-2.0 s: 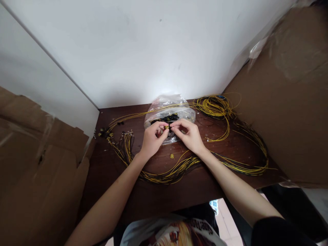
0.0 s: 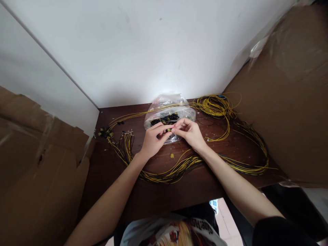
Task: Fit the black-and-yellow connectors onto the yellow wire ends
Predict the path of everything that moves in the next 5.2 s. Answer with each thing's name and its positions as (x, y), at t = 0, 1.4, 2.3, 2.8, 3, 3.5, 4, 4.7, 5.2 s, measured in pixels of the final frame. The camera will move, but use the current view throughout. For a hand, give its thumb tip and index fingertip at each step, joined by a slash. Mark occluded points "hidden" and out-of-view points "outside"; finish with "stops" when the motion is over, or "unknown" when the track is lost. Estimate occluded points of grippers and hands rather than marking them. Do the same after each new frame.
left hand: (171, 133)/(176, 128) (176, 139)/(170, 134) (176, 138)/(169, 134) (176, 137)/(171, 133) (176, 138)/(172, 130) (174, 135)/(175, 125) (174, 135)/(173, 128) (173, 135)/(173, 126) (173, 135)/(175, 126)
right hand: (171, 131)/(176, 128) (170, 132)/(174, 130) (169, 132)/(171, 131) (169, 133)/(167, 134) (169, 133)/(168, 135) (172, 129)/(170, 130) stops

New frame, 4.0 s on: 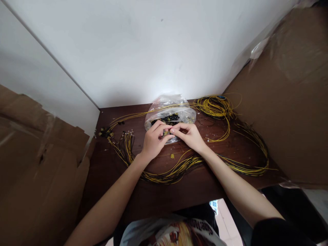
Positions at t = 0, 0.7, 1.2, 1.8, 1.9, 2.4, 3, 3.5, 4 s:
left hand: (174, 136)/(173, 128) (173, 135)/(174, 127) (173, 135)/(175, 126) (171, 133)/(171, 128) (172, 134)/(171, 129) (169, 131)/(170, 125) (170, 131)/(170, 126) (168, 131)/(171, 125) (160, 126)/(165, 123)
right hand: (170, 132)/(169, 132) (171, 131)/(169, 131) (171, 131)/(170, 130) (172, 129)/(171, 132) (172, 129)/(171, 132) (174, 129)/(173, 130) (176, 129)/(175, 130) (174, 130)/(173, 132) (176, 127)/(174, 127)

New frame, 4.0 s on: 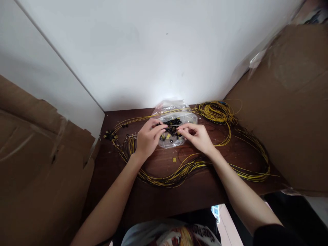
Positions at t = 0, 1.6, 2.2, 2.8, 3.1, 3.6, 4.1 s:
thin dark wire: (173, 127) (181, 109) (205, 93) (171, 114) (205, 92) (211, 87) (223, 85)
left hand: (164, 130)/(168, 127) (115, 121)/(116, 118) (115, 121)/(115, 118) (117, 122)/(115, 121) (118, 124)/(117, 123) (121, 127)/(120, 125) (121, 127)/(120, 124)
right hand: (179, 131)/(177, 131) (247, 99)/(251, 100) unknown

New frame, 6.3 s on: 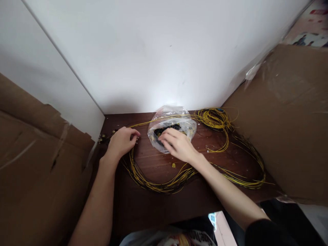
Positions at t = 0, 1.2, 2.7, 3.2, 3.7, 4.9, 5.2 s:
thin black wire with metal terminal: hidden hidden (161, 138) (169, 141) (158, 144) (160, 158) (160, 155)
left hand: (136, 136)/(140, 137) (138, 140)/(144, 141) (163, 135)/(163, 132) (170, 148)/(170, 154) (161, 135)/(163, 139) (162, 161)/(155, 169) (162, 153)/(154, 162)
right hand: (164, 141)/(160, 141) (160, 155)/(157, 157) (164, 146)/(160, 145) (172, 136)/(169, 133) (159, 165)/(157, 166) (157, 168)/(163, 178) (159, 169)/(171, 181)

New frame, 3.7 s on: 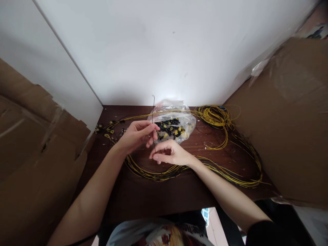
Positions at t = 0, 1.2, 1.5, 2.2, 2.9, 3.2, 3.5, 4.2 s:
thin black wire with metal terminal: (153, 137) (155, 151) (155, 148) (155, 142) (167, 157) (170, 146) (169, 146) (165, 152)
left hand: (157, 127)/(159, 131) (157, 154)/(149, 162) (156, 145)/(148, 154) (156, 128)/(151, 139) (172, 152)/(171, 153) (177, 160)/(174, 160) (176, 158)/(175, 160) (164, 136)/(165, 139)
right hand: (153, 158)/(151, 159) (151, 160)/(157, 171) (152, 161)/(164, 174) (156, 158)/(156, 160) (176, 162)/(174, 165) (174, 163)/(175, 165) (177, 160)/(177, 164) (178, 159)/(178, 164)

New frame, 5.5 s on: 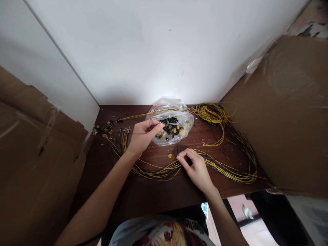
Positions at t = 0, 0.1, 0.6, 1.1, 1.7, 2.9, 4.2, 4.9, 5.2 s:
thin black wire with metal terminal: (154, 128) (156, 138) (163, 156) (156, 126) (159, 149) (165, 131) (133, 118) (172, 127) hidden
left hand: (165, 126)/(165, 129) (172, 136)/(173, 136) (183, 153)/(182, 156) (157, 120)/(155, 121) (181, 156)/(180, 155) (155, 126)/(157, 125) (117, 103)/(130, 97) (161, 131)/(163, 131) (166, 136)/(166, 132)
right hand: (179, 156)/(180, 161) (179, 156)/(180, 161) (179, 157)/(180, 162) (180, 155)/(180, 160) (179, 156)/(178, 158) (184, 154)/(182, 154) (237, 101)/(248, 97) (179, 126)/(173, 127) (174, 131)/(168, 123)

